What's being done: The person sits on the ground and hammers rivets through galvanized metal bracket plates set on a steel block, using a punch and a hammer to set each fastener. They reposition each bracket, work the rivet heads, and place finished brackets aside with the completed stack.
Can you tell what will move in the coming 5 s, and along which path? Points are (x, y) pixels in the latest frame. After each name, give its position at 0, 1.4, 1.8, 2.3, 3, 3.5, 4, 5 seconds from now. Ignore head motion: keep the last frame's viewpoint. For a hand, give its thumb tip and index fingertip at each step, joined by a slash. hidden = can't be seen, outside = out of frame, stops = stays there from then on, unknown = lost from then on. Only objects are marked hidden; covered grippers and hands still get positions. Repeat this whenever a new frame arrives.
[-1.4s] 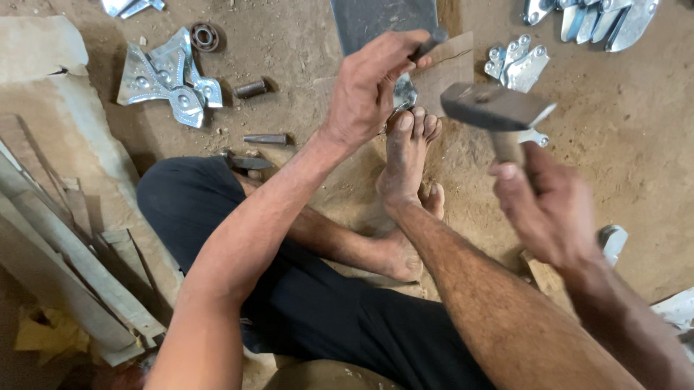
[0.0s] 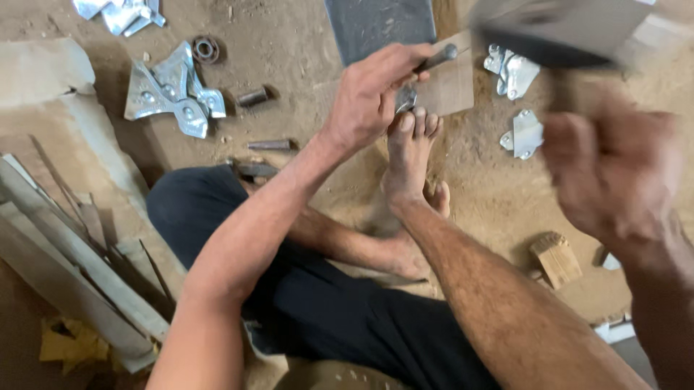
hammer with wooden handle: (564, 65) (553, 79) (521, 96) (493, 122) (592, 89) (581, 88) (527, 98) (562, 146)
steel punch: (436, 60) (441, 76) (428, 80) (404, 55) (419, 58) (420, 60) (406, 61) (416, 45)
galvanized bracket plate: (404, 96) (404, 96) (404, 96) (404, 96) (404, 96) (404, 96) (404, 96) (421, 96)
left hand: (390, 75)/(428, 47) (401, 91)/(429, 68) (406, 84)/(430, 61) (393, 66)/(410, 55) (391, 72)/(414, 53) (391, 76)/(418, 58) (390, 65)/(409, 46) (405, 72)/(410, 46)
right hand: (559, 119)/(544, 133) (540, 136)/(541, 165) (529, 137)/(536, 161) (493, 157)/(494, 181) (594, 157)/(562, 190) (571, 153)/(555, 185) (525, 145)/(516, 170) (549, 177)/(520, 194)

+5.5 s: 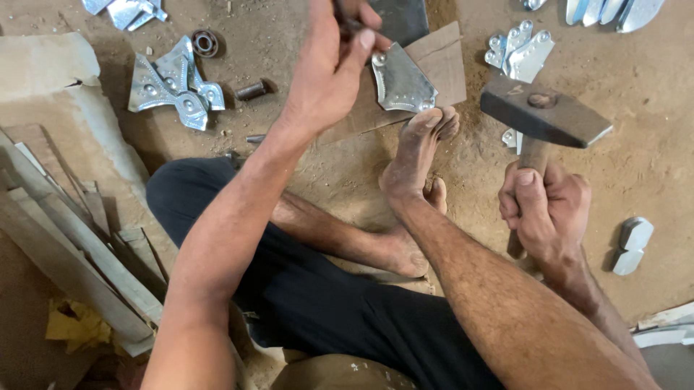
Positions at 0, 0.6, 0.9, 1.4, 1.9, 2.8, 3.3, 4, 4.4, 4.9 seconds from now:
hammer with wooden handle: (537, 139) (515, 124) (494, 73) (541, 88) (635, 105) (462, 194) stops
steel punch: (349, 24) (412, 51) (412, 58) (421, 62) (426, 68) (374, 65) (384, 86) (360, 41) (346, 36) (353, 31)
thin plywood board: (432, 69) (432, 69) (432, 69) (432, 69) (432, 69) (432, 69) (428, 78) (437, 41) (463, 40) (440, 32)
galvanized bracket plate: (400, 81) (400, 81) (400, 81) (400, 81) (400, 81) (420, 90) (546, 64) stops
galvanized bracket plate: (517, 140) (517, 140) (517, 140) (517, 140) (517, 140) (517, 140) (517, 140) (539, 134) (579, 107) (380, 77)
left hand: (367, 36)/(363, 8) (399, 62)/(412, 46) (396, 64)/(415, 47) (401, 71)/(416, 53) (401, 78)/(422, 65) (392, 97)/(371, 79) (380, 137)/(372, 70) (381, 107)/(362, 28) (392, 94)/(365, 17) (369, 76)/(348, 36)
right hand: (529, 166)/(512, 195) (517, 161)/(510, 182) (528, 134)/(528, 161) (550, 141)/(538, 182) (583, 143)/(557, 174) (430, 103)/(437, 84) (556, 60)/(564, 56) (520, 132)/(549, 117) (558, 107)/(565, 107) (397, 101)/(414, 86)

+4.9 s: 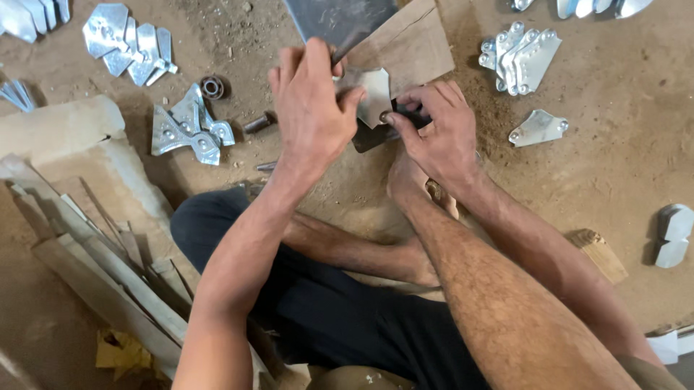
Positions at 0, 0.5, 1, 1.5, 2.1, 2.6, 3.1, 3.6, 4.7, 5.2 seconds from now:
hammer with wooden handle: (473, 196) (473, 196) (476, 179) (559, 138) (590, 100) (557, 101) (507, 86) (533, 81) (571, 106) (510, 108)
steel punch: (338, 54) (355, 50) (391, 51) (416, 71) (421, 70) (423, 75) (417, 80) (423, 84) (427, 91) (418, 95)
thin plywood board: (399, 52) (387, 69) stops
galvanized bracket plate: (367, 94) (368, 98) (377, 113) stops
left hand: (359, 94)/(333, 60) (376, 88)/(345, 59) (386, 71)/(405, 53) (376, 86)/(408, 62) (377, 89)/(411, 64) (379, 86)/(412, 65) (376, 94)/(414, 70) (378, 95)/(414, 72) (390, 101)/(415, 80) (394, 103)/(415, 86)
right hand: (390, 114)/(404, 97) (466, 124)/(471, 121) (485, 201)/(500, 187) (568, 146)/(529, 170) (540, 139)/(525, 156) (524, 128)/(528, 157) (532, 128)/(526, 150) (550, 136)/(545, 163) (534, 141)/(535, 167) (528, 145)/(532, 176)

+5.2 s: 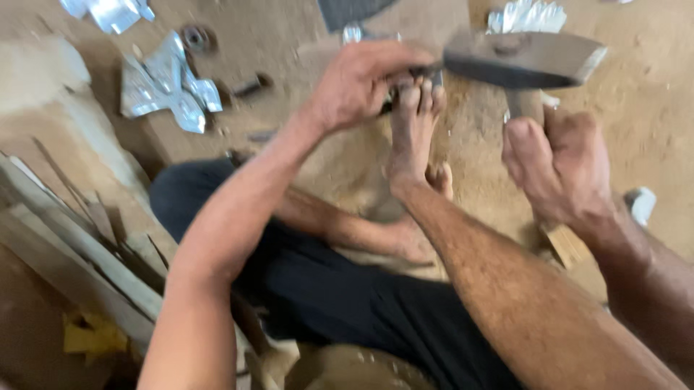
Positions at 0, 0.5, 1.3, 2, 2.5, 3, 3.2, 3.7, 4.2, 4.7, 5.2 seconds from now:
hammer with wooden handle: (524, 87) (485, 135) (480, 132) (505, 104) (636, 44) (585, 53) (626, 56) (565, 62) (535, 52) (542, 50) (535, 52)
steel punch: (425, 68) outside outside (413, 16) (428, 25) (432, 32) (434, 35) (436, 39) (431, 44) stops
galvanized bracket plate: (390, 91) (381, 65) (390, 72) (401, 79) stops
left hand: (398, 74)/(423, 58) (370, 40)/(338, 9) (389, 43)/(363, 15) (394, 34)/(415, 13) (384, 48)/(416, 20) (388, 50)/(420, 25) (390, 54)/(421, 30) (391, 56)/(422, 33) (396, 58)/(424, 36) (392, 66)/(426, 41) (401, 54)/(424, 31)
right hand: (532, 127)/(531, 157) (476, 138)/(483, 152) (473, 141)/(478, 149) (521, 138)/(518, 142) (559, 85)/(541, 125) (549, 102)/(538, 122) (544, 96)/(545, 131) (554, 104)/(546, 131) (581, 109)/(603, 114) (564, 108)/(547, 136) (550, 108)/(537, 148)

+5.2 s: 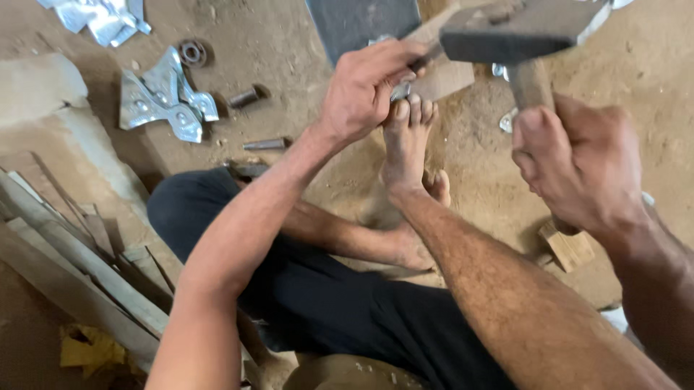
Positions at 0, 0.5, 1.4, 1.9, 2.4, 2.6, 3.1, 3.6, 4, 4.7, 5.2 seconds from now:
hammer with wooden handle: (525, 61) (502, 104) (508, 53) (496, 56) (557, 145) (568, 149) (559, 139) (542, 137) (537, 138) (520, 138) (522, 106)
steel punch: (426, 57) (406, 40) (414, 51) (412, 59) (361, 20) (379, 18) (383, 28) (356, 58) (324, 40) (363, 32) (402, 43)
galvanized bracket plate: (400, 89) (400, 89) (400, 89) (400, 89) (386, 70) (399, 63) (398, 91) stops
left hand: (395, 64)/(416, 42) (383, 52)/(404, 36) (384, 64)/(410, 43) (390, 67)/(411, 52) (376, 71)/(356, 48) (383, 49)/(384, 34) (389, 67)/(373, 40) (353, 65)/(372, 53) (344, 69)/(317, 5) (366, 47)/(379, 24) (387, 55)/(400, 41)
right hand: (541, 114)/(531, 153) (512, 137)/(498, 162) (537, 117)/(523, 150) (528, 117)/(519, 153) (550, 181)/(509, 198) (559, 182)/(513, 200) (549, 177)/(507, 194) (536, 171)/(502, 189) (529, 173)/(499, 190) (513, 170)/(495, 195) (528, 141)/(512, 161)

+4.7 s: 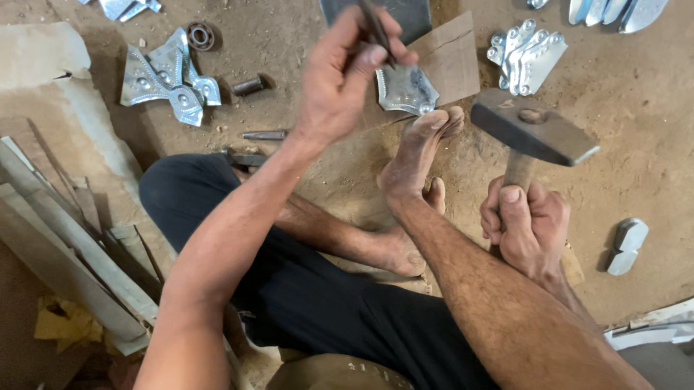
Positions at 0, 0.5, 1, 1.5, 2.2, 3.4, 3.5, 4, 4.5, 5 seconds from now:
hammer with wooden handle: (524, 154) (531, 119) (572, 102) (538, 80) (524, 158) (463, 186) stops
steel punch: (377, 32) (415, 47) (415, 46) (422, 55) (367, 11) (367, 51) (362, 32) (355, 22) outside outside
thin plywood board: (436, 63) (436, 63) (436, 63) (436, 63) (436, 63) (433, 62) (433, 42) (430, 29) (427, 23) (418, 38)
galvanized bracket plate: (521, 135) (521, 135) (521, 135) (521, 135) (521, 135) (521, 135) (546, 132) (585, 115) (380, 63) (383, 73)
left hand: (379, 47)/(394, 26) (399, 58)/(413, 45) (400, 58)/(416, 46) (402, 66)/(418, 52) (371, 25)/(379, 7) (376, 121)/(362, 40) (377, 109)/(360, 25) (381, 90)/(359, 10) (382, 72)/(361, 20) (375, 15)/outside
right hand: (514, 185)/(494, 208) (532, 156)/(514, 175) (564, 154)/(547, 188) (546, 154)/(537, 176) (507, 175)/(506, 189) (572, 87)/(578, 79) (548, 118)/(562, 99) (582, 122)/(583, 118) (392, 81)/(413, 79) (491, 127)/(499, 133)

